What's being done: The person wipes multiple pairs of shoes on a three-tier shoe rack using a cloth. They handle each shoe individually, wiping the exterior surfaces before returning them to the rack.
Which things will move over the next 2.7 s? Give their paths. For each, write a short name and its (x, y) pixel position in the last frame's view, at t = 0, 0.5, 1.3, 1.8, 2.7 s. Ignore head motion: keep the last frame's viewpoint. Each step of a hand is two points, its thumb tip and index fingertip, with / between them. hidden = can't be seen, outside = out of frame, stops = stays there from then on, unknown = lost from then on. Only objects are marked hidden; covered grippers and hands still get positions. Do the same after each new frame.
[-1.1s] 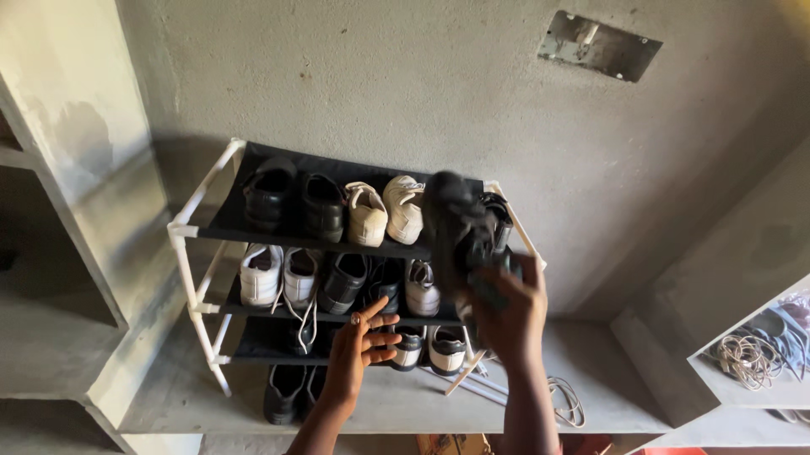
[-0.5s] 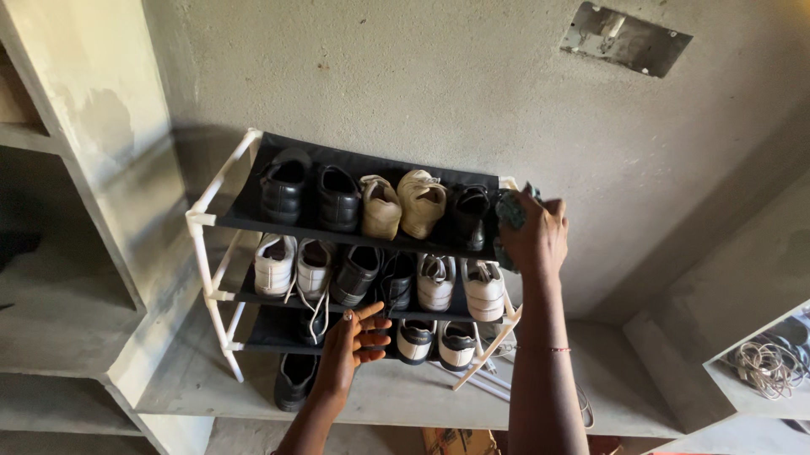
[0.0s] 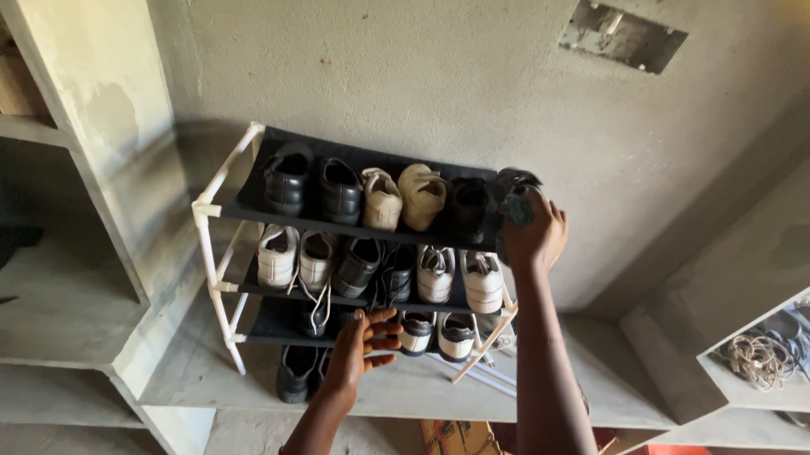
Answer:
black leather shoe: (515, 202) (395, 305) (382, 337) (385, 345) (358, 321)
blue-green cloth: (516, 210) (441, 372) (392, 337) (405, 306) (401, 342)
left hand: (359, 309)/(393, 313) (360, 295)/(393, 283) (371, 337)/(371, 302) (365, 315)/(379, 294) (324, 306)/(352, 298)
right hand: (511, 211)/(525, 189) (418, 380)/(429, 351) (386, 361)/(391, 339) (409, 324)/(405, 303) (401, 358)/(401, 334)

